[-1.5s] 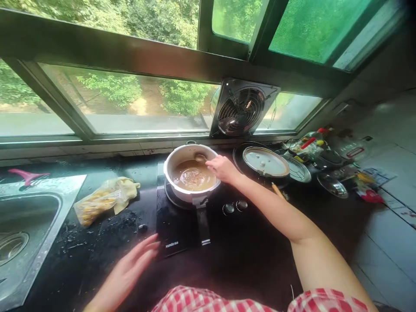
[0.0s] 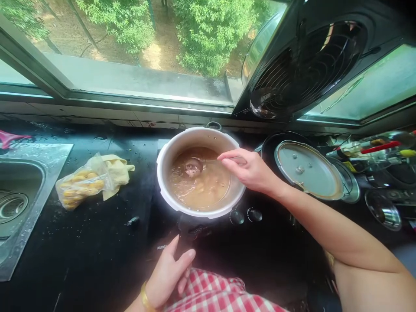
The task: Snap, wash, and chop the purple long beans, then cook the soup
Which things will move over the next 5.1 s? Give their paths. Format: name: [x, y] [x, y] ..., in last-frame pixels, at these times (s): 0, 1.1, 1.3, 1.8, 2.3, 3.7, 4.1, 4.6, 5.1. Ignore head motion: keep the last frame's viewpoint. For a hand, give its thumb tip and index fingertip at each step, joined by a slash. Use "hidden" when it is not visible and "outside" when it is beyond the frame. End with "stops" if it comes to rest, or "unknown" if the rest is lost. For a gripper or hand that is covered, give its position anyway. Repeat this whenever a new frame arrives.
steel soup ladle: [207, 162] [204, 179] [208, 179] [219, 176] [227, 183] [237, 179] [235, 177] [214, 152] [207, 167]
left hand: [194, 247]/[191, 245] [139, 243]/[141, 234] [136, 237]/[132, 234] [149, 214]/[150, 210] [174, 196]/[175, 192] [188, 187]/[184, 191] [183, 188]/[180, 189] [108, 241]/[119, 241] [86, 258]/[99, 255]
right hand: [224, 162]/[218, 160] [219, 170]/[215, 171] [231, 167]/[226, 168] [248, 171]/[239, 169] [265, 170]/[251, 171] [258, 181]/[245, 179] [256, 188]/[243, 181] [221, 168]/[215, 169] [207, 166]/[203, 165]

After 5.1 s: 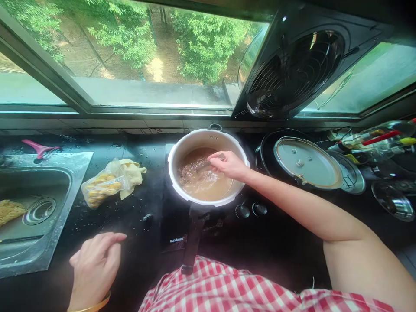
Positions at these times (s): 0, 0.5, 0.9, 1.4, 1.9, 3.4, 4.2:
steel soup ladle: [211, 162] [212, 172] [218, 167] [209, 158] [201, 155] [209, 153] [208, 153]
left hand: [115, 241]/[124, 240] [125, 231]/[133, 230] [128, 231]/[135, 230] [121, 240]/[130, 238] [109, 253]/[120, 249] [107, 253]/[116, 247] [107, 253]/[117, 247]
right hand: [210, 161]/[207, 161] [229, 163]/[225, 165] [228, 178]/[220, 178] [223, 153]/[218, 155] [212, 143]/[210, 147] [224, 141]/[221, 143] [221, 143]/[218, 145]

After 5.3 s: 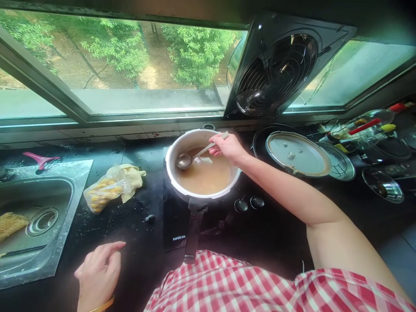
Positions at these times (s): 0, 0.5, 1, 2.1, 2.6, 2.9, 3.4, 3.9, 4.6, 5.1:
steel soup ladle: [200, 153] [200, 155] [200, 155] [201, 155] [203, 150] [209, 150] [202, 152] [210, 151] [206, 150] [205, 153]
left hand: [113, 252]/[122, 247] [112, 253]/[121, 247] [113, 251]/[122, 246] [112, 253]/[121, 249] [116, 250]/[124, 245] [114, 251]/[124, 246] [112, 255]/[121, 249] [114, 252]/[123, 247] [108, 262]/[118, 255] [83, 279]/[100, 269]
right hand: [212, 139]/[210, 142] [211, 142]/[208, 144] [211, 142]/[209, 144] [211, 142]/[208, 144] [214, 135]/[212, 137] [222, 137]/[220, 139] [213, 138]/[211, 140] [222, 140]/[220, 142] [218, 138]/[217, 140] [237, 139]/[234, 143]

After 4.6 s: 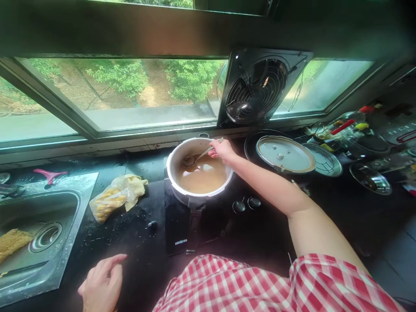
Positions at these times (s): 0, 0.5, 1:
steel soup ladle: [202, 154] [199, 153] outside
left hand: [114, 264]/[123, 258] [92, 280]/[107, 272] outside
right hand: [212, 143]/[210, 145] [222, 140]/[221, 143] outside/[30, 232]

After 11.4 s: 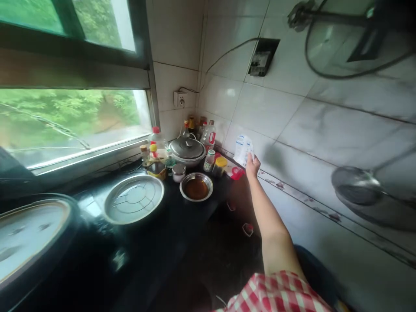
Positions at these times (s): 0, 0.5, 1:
white and blue seasoning bag: [243, 150] [232, 149] hidden

